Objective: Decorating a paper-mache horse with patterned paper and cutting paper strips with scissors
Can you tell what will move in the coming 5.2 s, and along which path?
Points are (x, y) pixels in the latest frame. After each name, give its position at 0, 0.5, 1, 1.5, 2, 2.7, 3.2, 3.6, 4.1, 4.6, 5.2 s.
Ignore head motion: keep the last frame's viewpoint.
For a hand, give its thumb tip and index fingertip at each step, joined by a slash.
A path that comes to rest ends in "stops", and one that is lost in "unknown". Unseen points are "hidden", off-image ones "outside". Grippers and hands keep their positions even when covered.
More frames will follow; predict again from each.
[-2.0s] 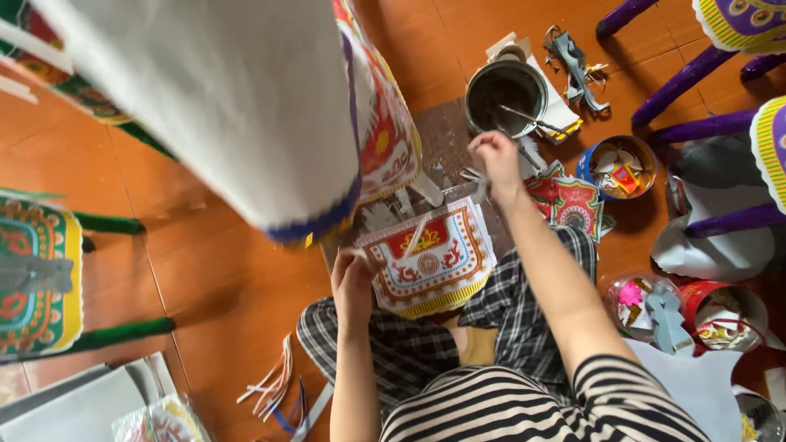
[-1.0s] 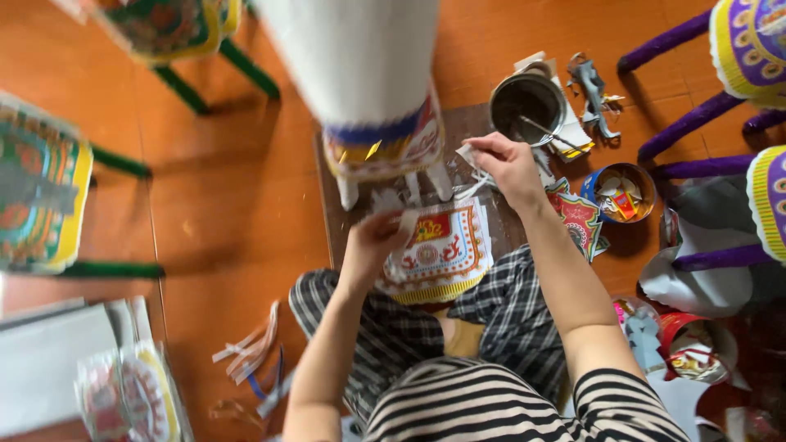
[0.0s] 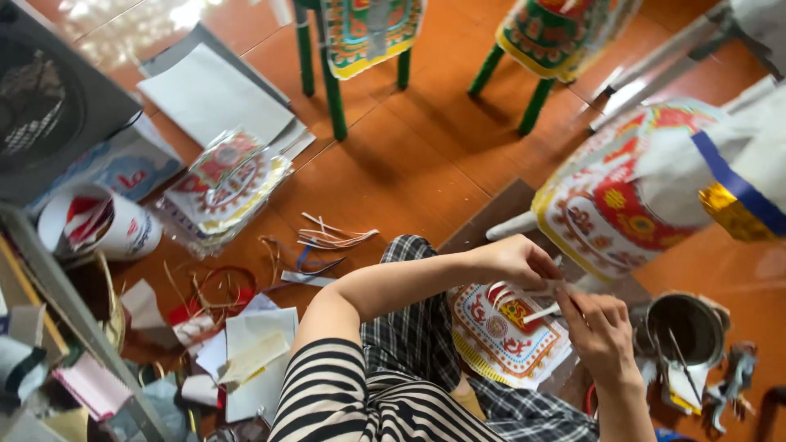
white paper strip tassel: (506, 292) (490, 310) (592, 198) (615, 212) (640, 228) (637, 208) (620, 194) stops
white paper strip tassel: (544, 312) (561, 329) (731, 312) (739, 295) (748, 276) (744, 272) (701, 250) stops
left hand: (540, 286)/(557, 282) (538, 286)/(554, 281) (687, 178)/(706, 151) (770, 187)/outside (760, 198)/outside (747, 202)/outside (737, 178)/outside (532, 246)/(548, 232) (532, 284)/(540, 285) (536, 293)/(543, 292) (553, 308)/(554, 301)
right hand: (569, 308)/(559, 288) (591, 303)/(586, 294) outside outside outside outside (754, 278)/outside (622, 417)/(623, 419) outside outside outside

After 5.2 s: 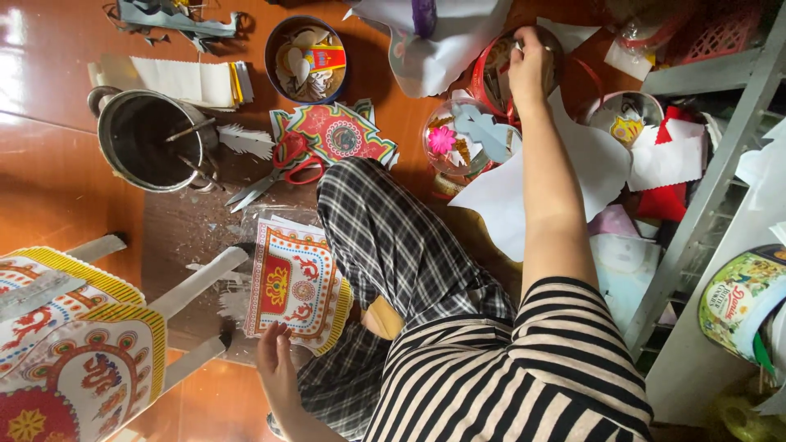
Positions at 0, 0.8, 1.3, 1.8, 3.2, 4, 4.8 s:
small round paper cutout: hidden hidden hidden hidden hidden (153, 191) (195, 296)
small round paper cutout: hidden hidden hidden hidden hidden (153, 191) (195, 296)
left hand: (283, 337)/(278, 323) (287, 343)/(281, 328) (294, 341)/(288, 325) (294, 342)/(289, 326) (312, 307)/(296, 290) (309, 311)/(309, 308) (300, 329)/(298, 321)
right hand: (517, 50)/(514, 38) (521, 50)/(522, 51) (549, 63)/(544, 70) (529, 62)/(534, 53) (333, 245)/(327, 246) (155, 193)/(145, 195) (163, 170)/(161, 174)

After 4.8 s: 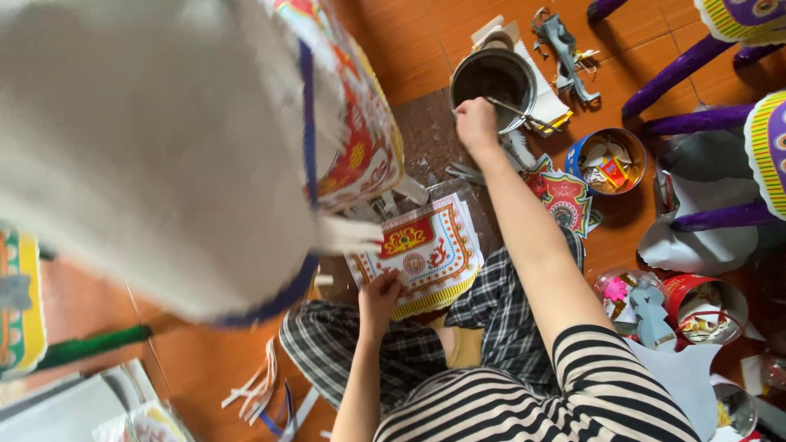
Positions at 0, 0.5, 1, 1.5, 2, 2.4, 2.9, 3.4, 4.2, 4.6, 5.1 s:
small round paper cutout: (422, 198) (388, 254) (373, 281) (378, 281) (183, 278) (201, 204) (201, 214) hidden hidden hidden hidden
small round paper cutout: (422, 198) (388, 254) (376, 281) (382, 281) (375, 187) (331, 173) (323, 169) hidden hidden hidden hidden
left hand: (399, 282)/(399, 275) (382, 267)/(376, 248) (374, 289)/(370, 271) (380, 292)/(377, 279) (205, 287)/(172, 277) (211, 222)/(181, 206) (238, 240)/(192, 219) (262, 245)/(189, 209) (361, 297)/(366, 289) (392, 298)/(397, 289) (409, 307)/(413, 299)
right hand: (460, 112)/(455, 111) (406, 251)/(398, 255) (390, 291)/(371, 293) (392, 290)/(379, 289) (383, 191)/(388, 189) (335, 174)/(322, 179) (324, 176)/(316, 163) (318, 193)/(301, 192) (583, 279)/(585, 275) (611, 217)/(612, 221) (623, 203)/(622, 203)

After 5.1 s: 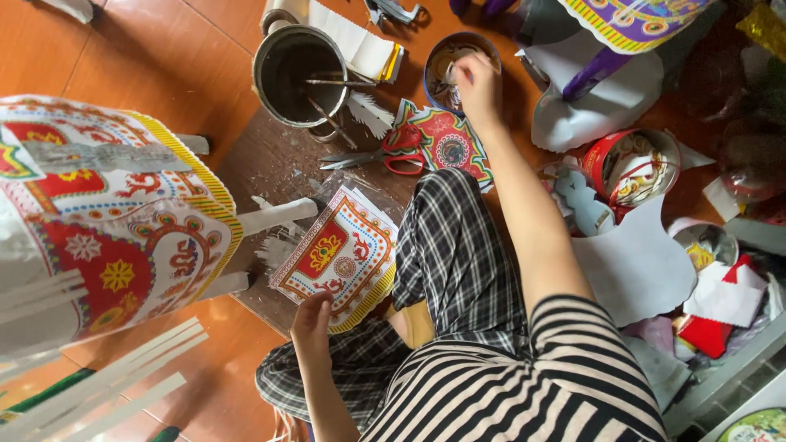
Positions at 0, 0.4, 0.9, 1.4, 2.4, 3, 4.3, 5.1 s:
black and white paper eye: hidden (339, 240) (325, 251) (325, 259) (142, 371) outside outside outside
black and white paper eye: hidden (347, 239) (336, 244) (445, 77) (278, 199) outside outside outside
left hand: (327, 305)/(328, 295) (340, 256)/(334, 245) (332, 262)/(318, 252) (325, 270)/(316, 264) (134, 372)/(128, 373) outside outside outside
right hand: (453, 76)/(451, 77) (343, 242)/(350, 233) (334, 257)/(337, 242) (438, 89)/(449, 67) (277, 225)/(270, 217) outside outside outside

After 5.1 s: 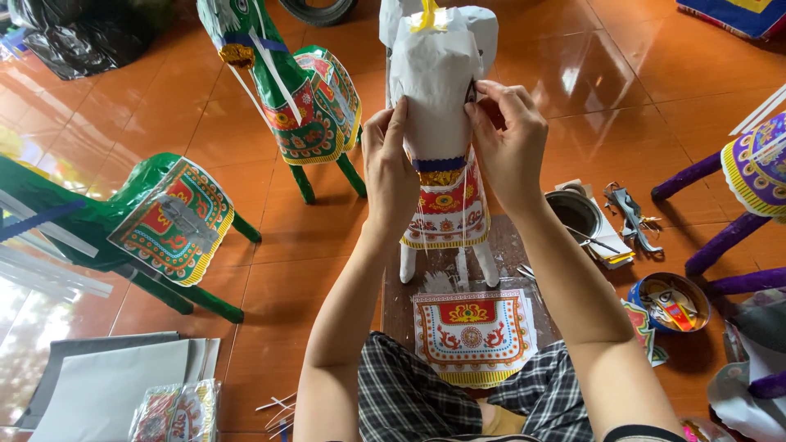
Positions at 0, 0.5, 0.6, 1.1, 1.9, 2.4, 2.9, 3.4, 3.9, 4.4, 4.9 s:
folded pale pink paper: hidden hidden hidden hidden outside outside outside (354, 410) (383, 425) (389, 436) (466, 365)
left hand: (406, 143)/(404, 99) (385, 136)/(395, 96) (386, 139)/(397, 96) (361, 190)/(357, 155) outside outside outside (362, 408)/(355, 401) (402, 427)/(409, 430) (411, 424)/outside (421, 421)/(431, 436)
right hand: (468, 107)/(477, 85) (484, 106)/(477, 87) (483, 116)/(470, 91) (495, 189)/(495, 182) (465, 372)/(470, 367) (478, 364)/(482, 358) (465, 369)/(466, 364) (391, 394)/(386, 379) (409, 403)/(399, 395) (410, 412)/(410, 413) (454, 373)/(453, 377)

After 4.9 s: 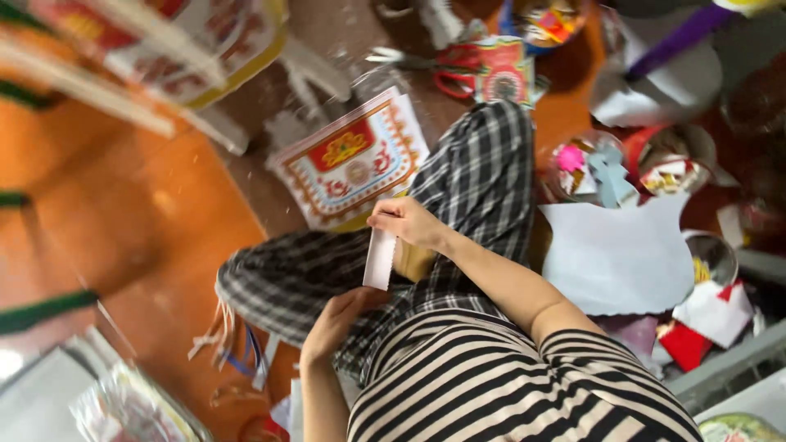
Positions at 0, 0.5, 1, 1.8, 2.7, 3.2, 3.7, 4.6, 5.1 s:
red-handled scissors: (432, 66) (417, 65) (419, 68) (370, 220) (367, 213) (364, 222) (361, 217) (351, 239) (358, 234)
folded pale pink paper: (381, 257) (326, 241) (312, 240) (253, 204) (265, 191) (249, 213) (289, 249) (236, 289) (224, 283)
left hand: (362, 290)/(378, 290) (329, 263)/(329, 260) (326, 257)/(318, 249) (297, 193)/(292, 194) (312, 188)/(309, 190) (300, 198)/(295, 194) (328, 219)/(326, 217) (320, 239)/(299, 233) (311, 246)/(291, 242)
right hand: (372, 226)/(373, 232) (424, 68)/(427, 79) (439, 83)/(427, 57) (356, 246)/(357, 232) (351, 241)/(348, 235) (354, 250)/(353, 242) (345, 257)/(340, 257) (332, 296)/(323, 279) (339, 284)/(336, 276)

